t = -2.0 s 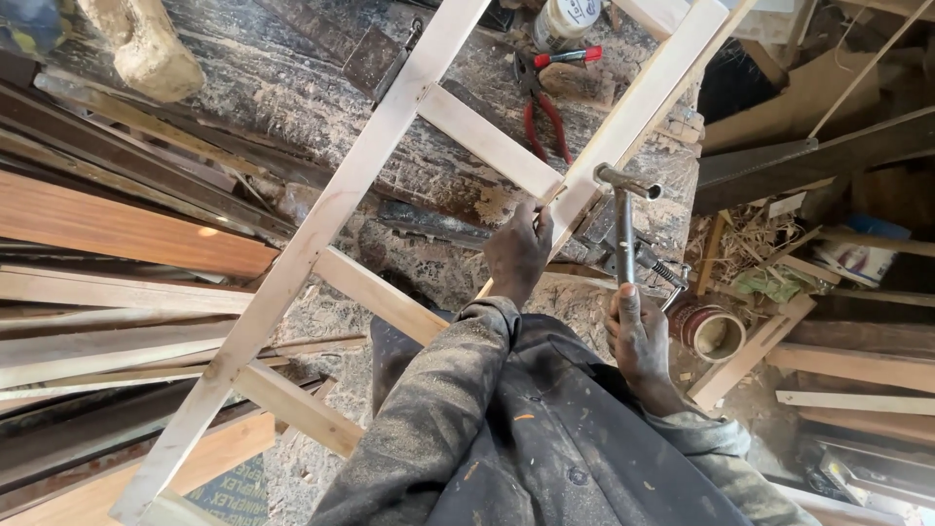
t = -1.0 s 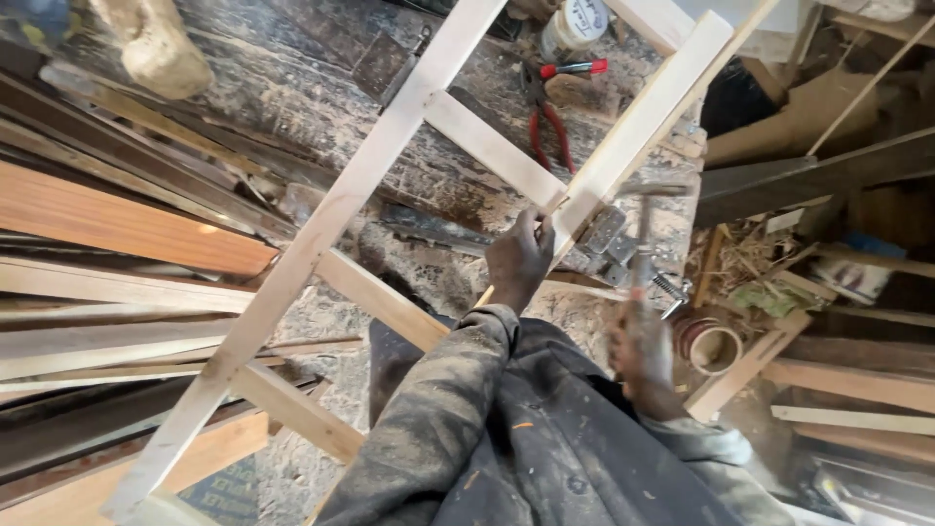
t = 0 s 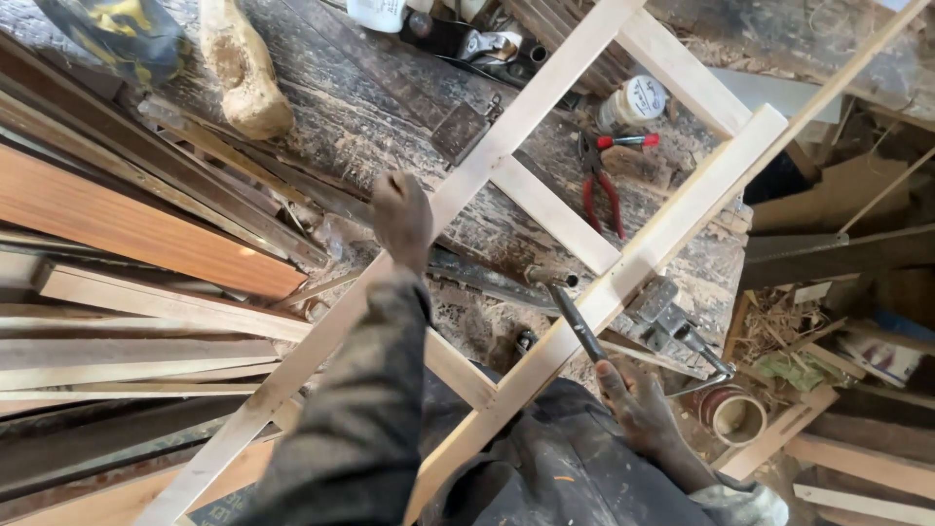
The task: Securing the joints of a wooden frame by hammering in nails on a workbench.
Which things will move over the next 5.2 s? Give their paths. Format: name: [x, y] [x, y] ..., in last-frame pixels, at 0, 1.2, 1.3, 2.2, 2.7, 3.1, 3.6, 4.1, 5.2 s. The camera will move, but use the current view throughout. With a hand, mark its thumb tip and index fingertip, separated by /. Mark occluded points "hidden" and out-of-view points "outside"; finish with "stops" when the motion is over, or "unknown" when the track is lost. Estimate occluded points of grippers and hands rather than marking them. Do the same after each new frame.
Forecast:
metal T-shaped hammer: [570, 314] [395, 142] stops
left hand: [402, 174]/[416, 194] [504, 388]/[484, 407] [510, 390]/[491, 407] [526, 393]/[497, 417] [519, 392]/[492, 424] [520, 394]/[493, 429] [522, 398]/[490, 423] [522, 391]/[484, 416] [527, 392]/[485, 417]
right hand: [602, 362]/[600, 384] [769, 376]/[759, 378] [747, 380]/[714, 382] [771, 431]/[758, 433] [763, 390]/[726, 391] [783, 296]/[772, 314] [764, 261]/[760, 289] [689, 432]/[697, 454] [816, 316]/[782, 336]

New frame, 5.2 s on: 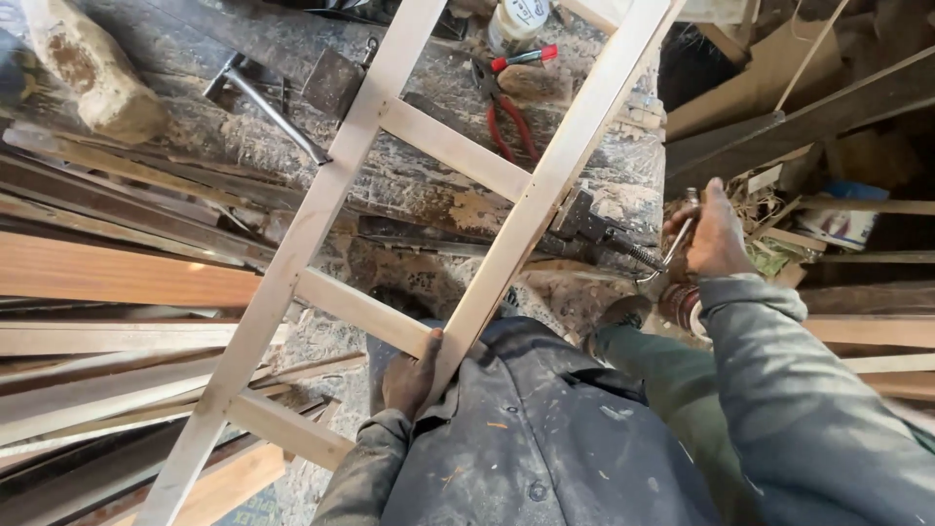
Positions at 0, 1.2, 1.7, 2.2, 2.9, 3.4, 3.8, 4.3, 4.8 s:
ladder-like wooden frame: [392, 260] [392, 258] [391, 257] [382, 260] [379, 252] [391, 269] [399, 274] [391, 284] [382, 292]
metal bar clamp with screw handle: [580, 222] [572, 218] [321, 85] [321, 85] [321, 85] [321, 85] [321, 85] [583, 220] [579, 220]
left hand: [448, 327]/[425, 362] [410, 344]/[421, 359] [410, 342]/[422, 366] [413, 342]/[419, 364] [273, 384]/[284, 415] [292, 421]/[303, 446] [296, 431]/[303, 452] [283, 438]/[284, 466] [272, 448]/[275, 475]
right hand: [720, 187]/[692, 214] [655, 259]/[653, 275] [540, 191]/[571, 150] [435, 182]/[438, 124] [448, 185]/[440, 133] [436, 189]/[442, 127] [687, 214]/[701, 215] [681, 251]/[676, 252] [670, 325]/[666, 333]

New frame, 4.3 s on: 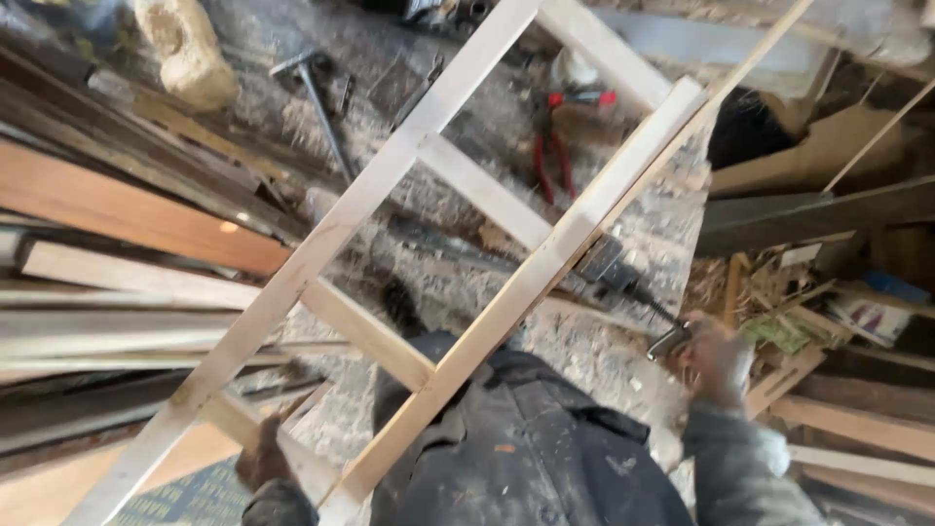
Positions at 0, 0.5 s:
right hand: [697, 318]/[692, 318] [671, 388]/[666, 394]

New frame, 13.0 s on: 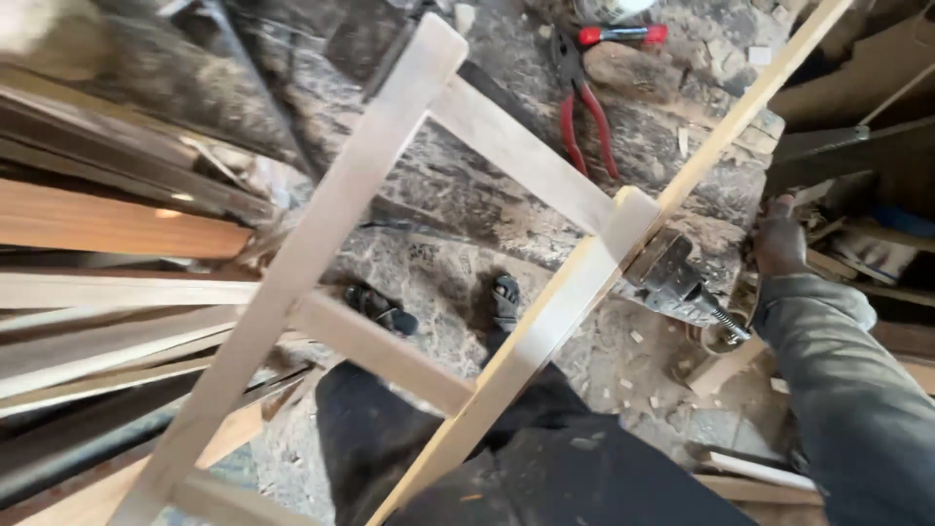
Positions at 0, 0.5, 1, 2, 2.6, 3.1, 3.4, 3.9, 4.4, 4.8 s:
metal T-shaped hammer: [256, 73] [256, 73] [251, 78] [425, 226] [651, 236] [723, 257] [714, 277] [742, 313] [715, 298] [709, 289]
small nail: hidden hidden hidden [345, 400] [604, 400] [685, 428] [695, 428] [640, 223] [634, 215] [635, 215]
right hand: [783, 194]/[759, 221] [808, 219]/[808, 213] [201, 196]/[235, 182] [353, 453]/[369, 433] [627, 441]/[634, 436] [696, 448]/[717, 418] [700, 437]/[729, 415] [742, 449]/[760, 443] [742, 434]/[728, 442] [766, 435]/[731, 453]

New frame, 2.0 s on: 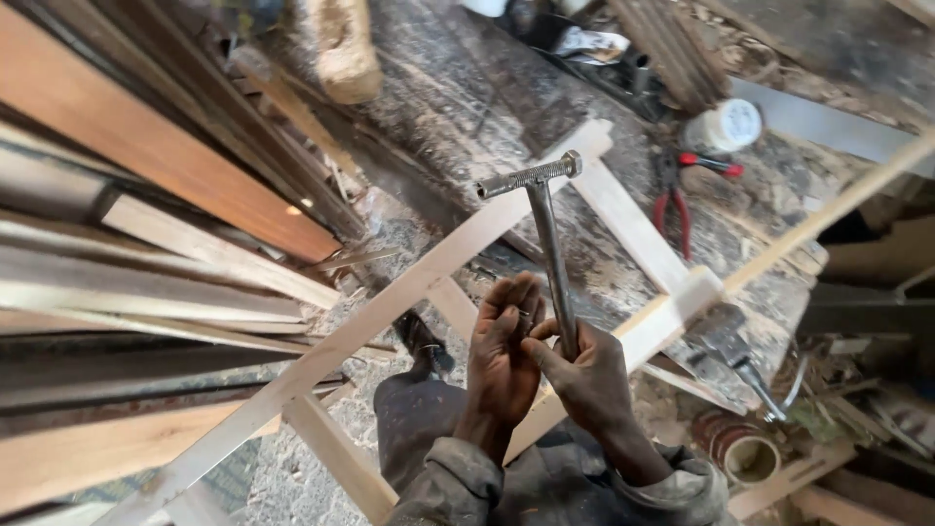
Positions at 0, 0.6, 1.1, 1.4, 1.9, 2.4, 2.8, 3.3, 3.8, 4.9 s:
metal T-shaped hammer: [549, 248] [716, 297] [770, 326] [759, 344] [779, 378] [758, 362] [754, 351] [763, 348] [745, 338] [850, 375]
small nail: [524, 311] [686, 358] [736, 399] [742, 405] [714, 278] [708, 275] [708, 276] [708, 278] [710, 282] hidden
left hand: [515, 313]/[508, 286] [681, 347]/[687, 326] [732, 398]/[734, 393] [745, 405]/[741, 406] [713, 281]/[714, 273] [705, 283]/[709, 275] [704, 285]/[709, 276] [702, 284]/[709, 277] [703, 287]/[712, 281] [680, 290]/[668, 285]
right hand: [524, 343]/[535, 334] [700, 384]/[705, 382] [744, 406]/[760, 397] [745, 410]/[767, 406] [774, 427]/[788, 432] [776, 415]/[764, 427] [794, 410]/[766, 427] [796, 410]/[771, 429] [810, 389]/[765, 389] [890, 410]/[824, 404]

